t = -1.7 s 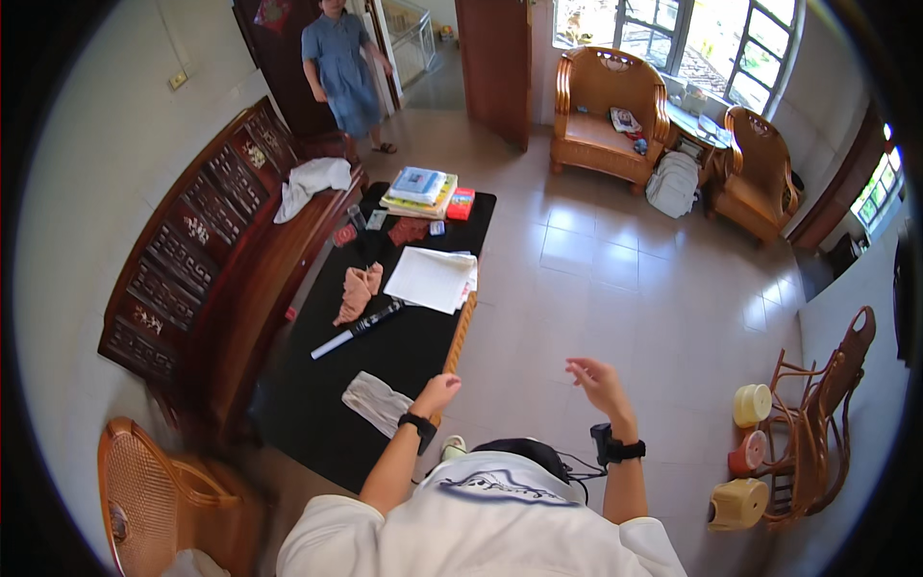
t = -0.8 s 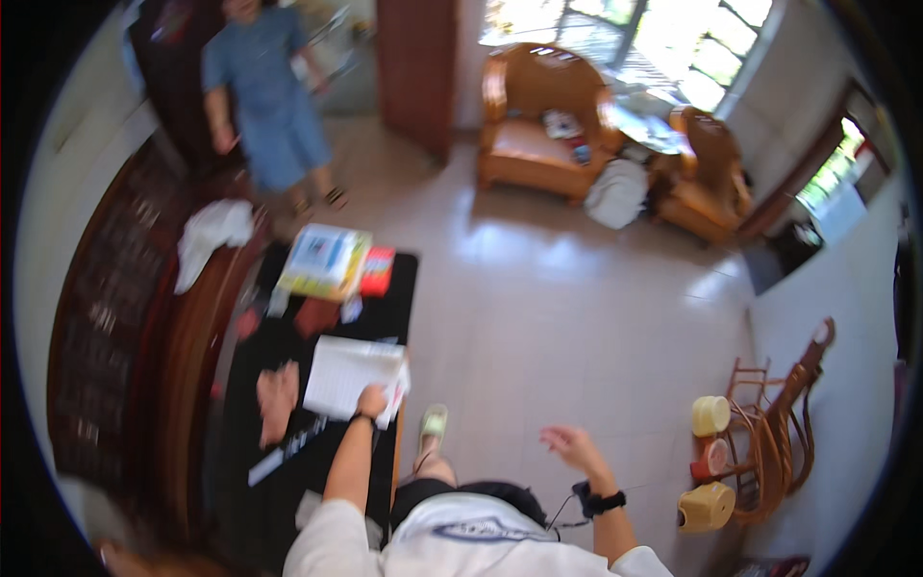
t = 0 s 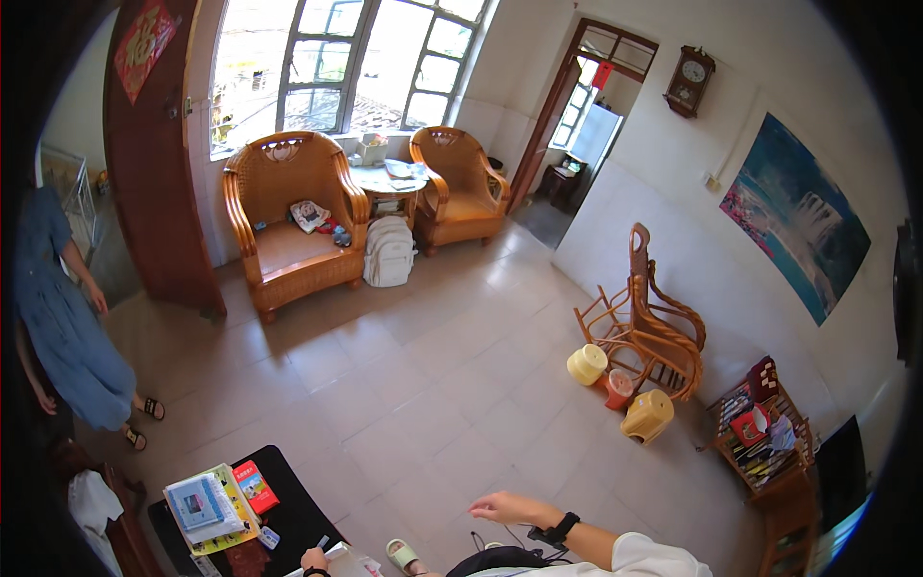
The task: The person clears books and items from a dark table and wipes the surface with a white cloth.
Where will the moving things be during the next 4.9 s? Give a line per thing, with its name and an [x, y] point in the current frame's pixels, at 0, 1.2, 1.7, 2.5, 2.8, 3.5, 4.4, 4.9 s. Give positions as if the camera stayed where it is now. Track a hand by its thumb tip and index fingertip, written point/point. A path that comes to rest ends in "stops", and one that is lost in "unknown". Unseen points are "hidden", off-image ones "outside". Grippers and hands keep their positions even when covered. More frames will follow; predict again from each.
stack of white papers: [343, 564] [461, 455] [501, 440] [509, 433] [520, 429] [464, 488] [395, 531] [375, 556]
left hand: [331, 558]/[319, 553] [370, 472]/[378, 459] [421, 456]/[417, 443] [441, 458]/[429, 436] [457, 450]/[435, 425] [425, 516]/[408, 504] outside outside
right hand: [472, 511]/[469, 507] [481, 449]/[459, 453] [509, 430]/[504, 404] [515, 436]/[506, 429] [540, 439]/[526, 434] [488, 463]/[471, 457] [425, 516]/[421, 514] [379, 557]/[376, 557]

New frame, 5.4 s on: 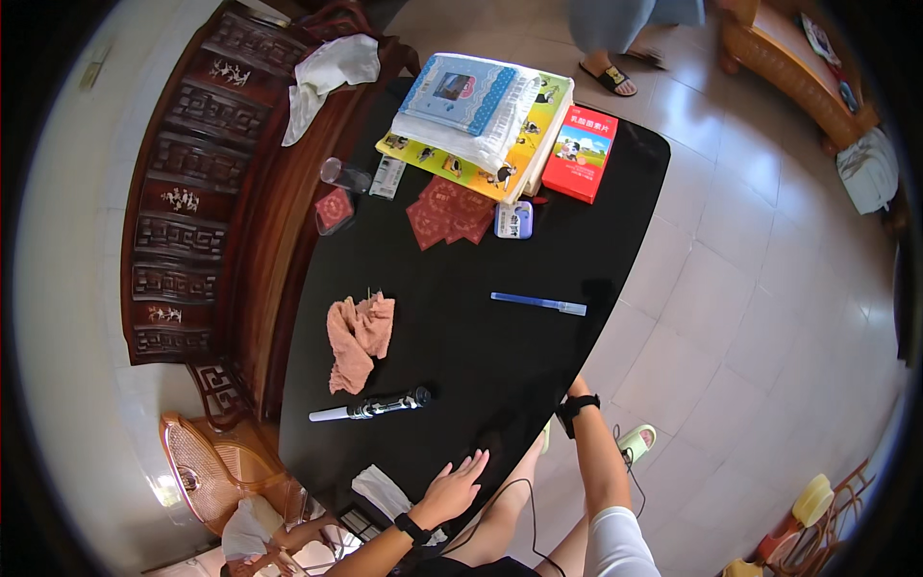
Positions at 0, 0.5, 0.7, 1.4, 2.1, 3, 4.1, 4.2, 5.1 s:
peach cloth: [359, 338] [359, 338] [359, 338] [359, 338] [370, 330] [497, 364] [474, 99] stops
black and white toy light sword: [372, 407] [372, 407] [372, 407] [372, 407] [372, 407] [372, 407] [388, 366] [396, 363] [627, 523]
left hand: [477, 484]/[484, 448] [483, 480]/[487, 443] [494, 470]/[494, 433] [574, 473]/[575, 442] [382, 347]/[381, 344] [447, 381]/[453, 373] [451, 382]/[449, 377] [469, 379]/[469, 375] [530, 562]/[535, 545]
right hand: [530, 364]/[523, 355] [551, 373]/[546, 360] [603, 394]/[597, 377] [776, 517]/[766, 496] [629, 516]/[620, 505] [517, 332]/[485, 341] [523, 346]/[519, 305] [523, 413]/[517, 352] [663, 545]/[670, 526]

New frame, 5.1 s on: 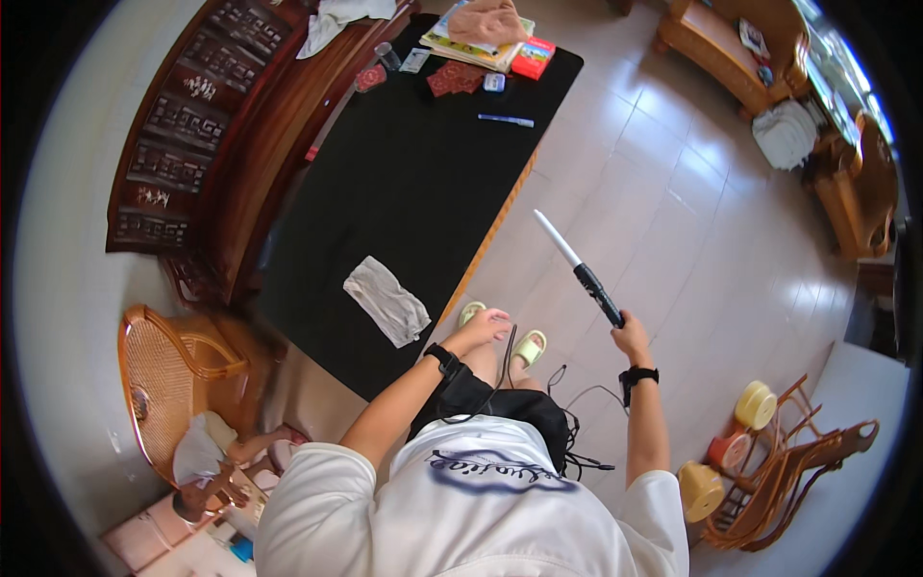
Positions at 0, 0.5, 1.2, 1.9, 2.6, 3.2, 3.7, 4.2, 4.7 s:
black and white toy light sword: [581, 270] [483, 305] hidden hidden hidden hidden hidden hidden hidden
clear plastic box of red playing cards: [371, 78] [371, 78] [371, 78] [371, 78] [371, 78] [366, 88] [446, 113] [447, 96] [447, 96]
left hand: [510, 322]/[510, 316] [430, 353]/[433, 351] [401, 362]/[404, 356] [454, 323]/[453, 312] [395, 87]/[395, 86] [382, 108]/[382, 104] [453, 165]/[455, 164] [451, 87]/[432, 79] [461, 96]/[456, 95]
right hand: [616, 325]/[617, 310] [534, 329]/[532, 317] [436, 306]/[437, 301] [551, 317]/[547, 314] [642, 133]/[634, 136] [567, 140]/[561, 147] [491, 128]/[483, 133] [482, 87]/[483, 97] [476, 90]/[474, 97]

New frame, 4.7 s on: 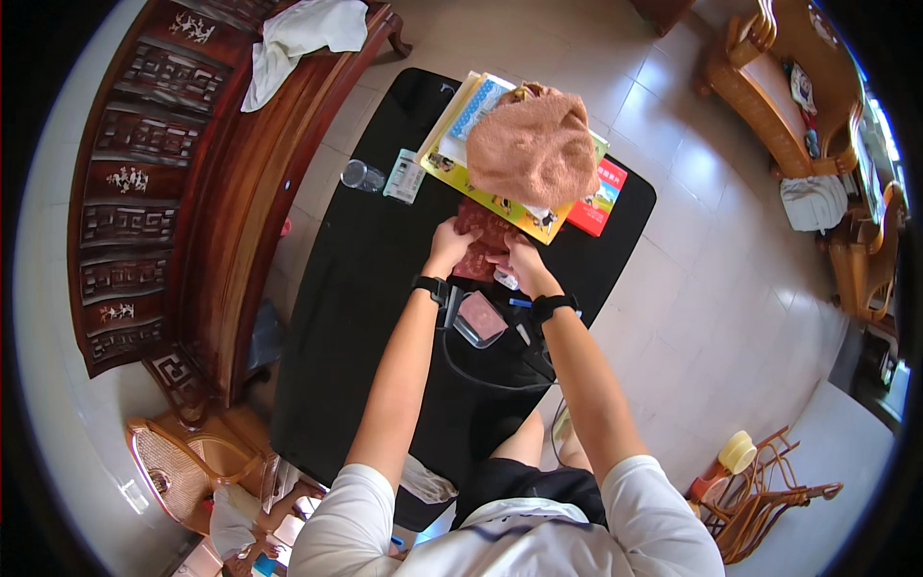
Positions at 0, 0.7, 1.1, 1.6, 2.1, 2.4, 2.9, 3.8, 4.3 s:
bunch of loose red playing cards: [483, 241] [477, 254] [472, 261] [477, 269] [479, 274] [470, 271] [448, 289] [482, 315] [476, 322]
left hand: [481, 228]/[473, 220] [475, 260]/[471, 249] [466, 268]/[455, 248] [491, 259]/[460, 245] [465, 255]/[448, 243] [454, 260]/[440, 261] [395, 262]/[420, 277] [459, 305]/[455, 293] [466, 317]/[449, 305]
right hand: [505, 229]/[499, 230] [480, 257]/[477, 250] [482, 264]/[478, 242] [484, 270]/[477, 255] [492, 273]/[485, 263] [491, 269]/[485, 260] [464, 288]/[460, 279] [500, 318]/[508, 298] [494, 312]/[500, 285]

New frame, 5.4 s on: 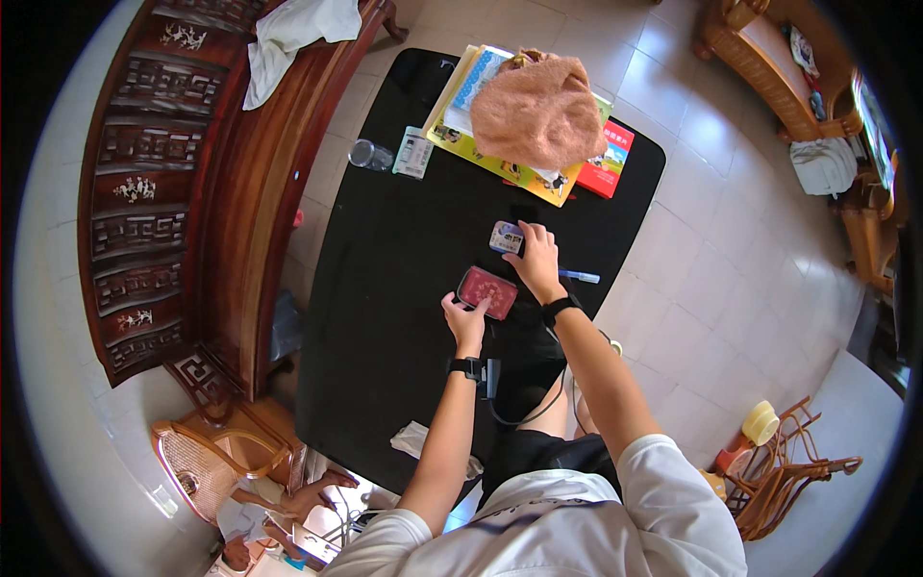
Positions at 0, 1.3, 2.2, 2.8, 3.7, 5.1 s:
clear plastic box of red playing cards: [487, 293] [514, 259] [482, 184] stops
bunch of loose red playing cards: [487, 291] [507, 254] hidden hidden hidden hidden
small white and purple tin: [506, 238] [520, 268] [488, 187] stops
blue pen: [570, 274] [529, 240] [540, 198] [622, 259] [511, 145] [539, 167]
red pen: hidden hidden hidden [614, 250] [505, 150] [533, 174]
flat pale green packet: [412, 153] [412, 153] [412, 153] [412, 153] [412, 153] [438, 152]
left hand: [488, 292]/[454, 288] [496, 266]/[493, 264] [468, 181]/[468, 188] [542, 184]/[524, 154] [483, 178]/[479, 168] [445, 163]/[425, 145]
right hand: [508, 250]/[520, 220] [546, 253]/[548, 248] [566, 208]/[569, 203] [617, 273]/[620, 271] [531, 159]/[537, 146] [504, 205]/[505, 198]

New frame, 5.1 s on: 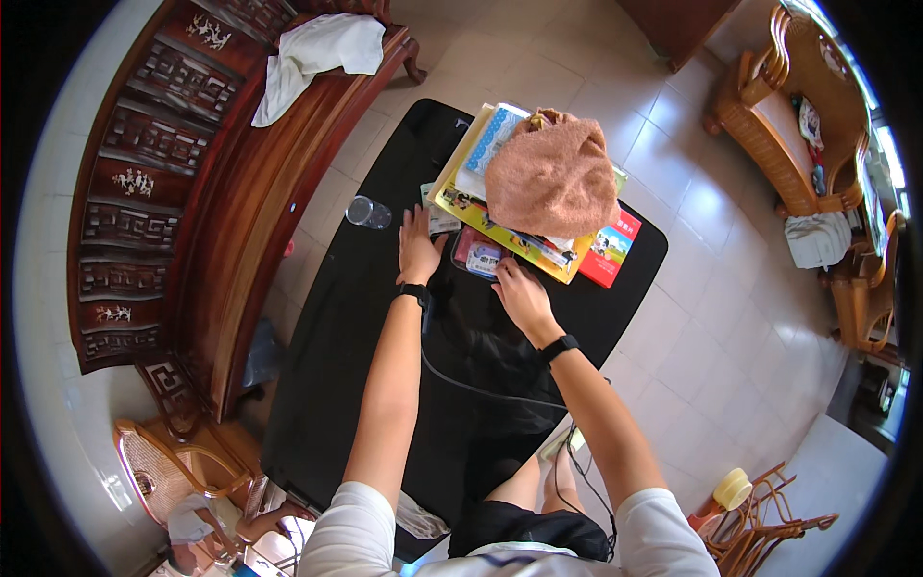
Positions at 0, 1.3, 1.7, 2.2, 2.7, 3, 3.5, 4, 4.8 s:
flat pale green packet: [438, 213] [481, 263] [477, 258] [477, 258] [477, 258] [477, 258] [477, 258] [477, 258] hidden
small clear cup: [368, 212] [368, 212] [366, 210] [439, 222] [442, 225] [442, 225] [442, 225] [442, 225] hidden
white wiping cloth: [415, 515] [415, 515] [415, 515] [415, 515] [415, 515] [415, 515] [415, 515] [406, 547] [378, 548]
left hand: [445, 227]/[426, 204] [493, 280]/[445, 247] [390, 198]/[353, 191] [461, 227]/[422, 194] [456, 262]/[413, 250] [448, 337]/[423, 323] [374, 492]/[354, 499] [424, 483]/[404, 463] [324, 505]/[319, 496]
right hand: [499, 280]/[501, 272] [511, 291]/[514, 268] [558, 316]/[564, 299] [573, 317]/[579, 304] [595, 275]/[607, 263] [604, 293]/[619, 281] [612, 366]/[618, 350] [597, 495]/[605, 475] [407, 513]/[404, 506]

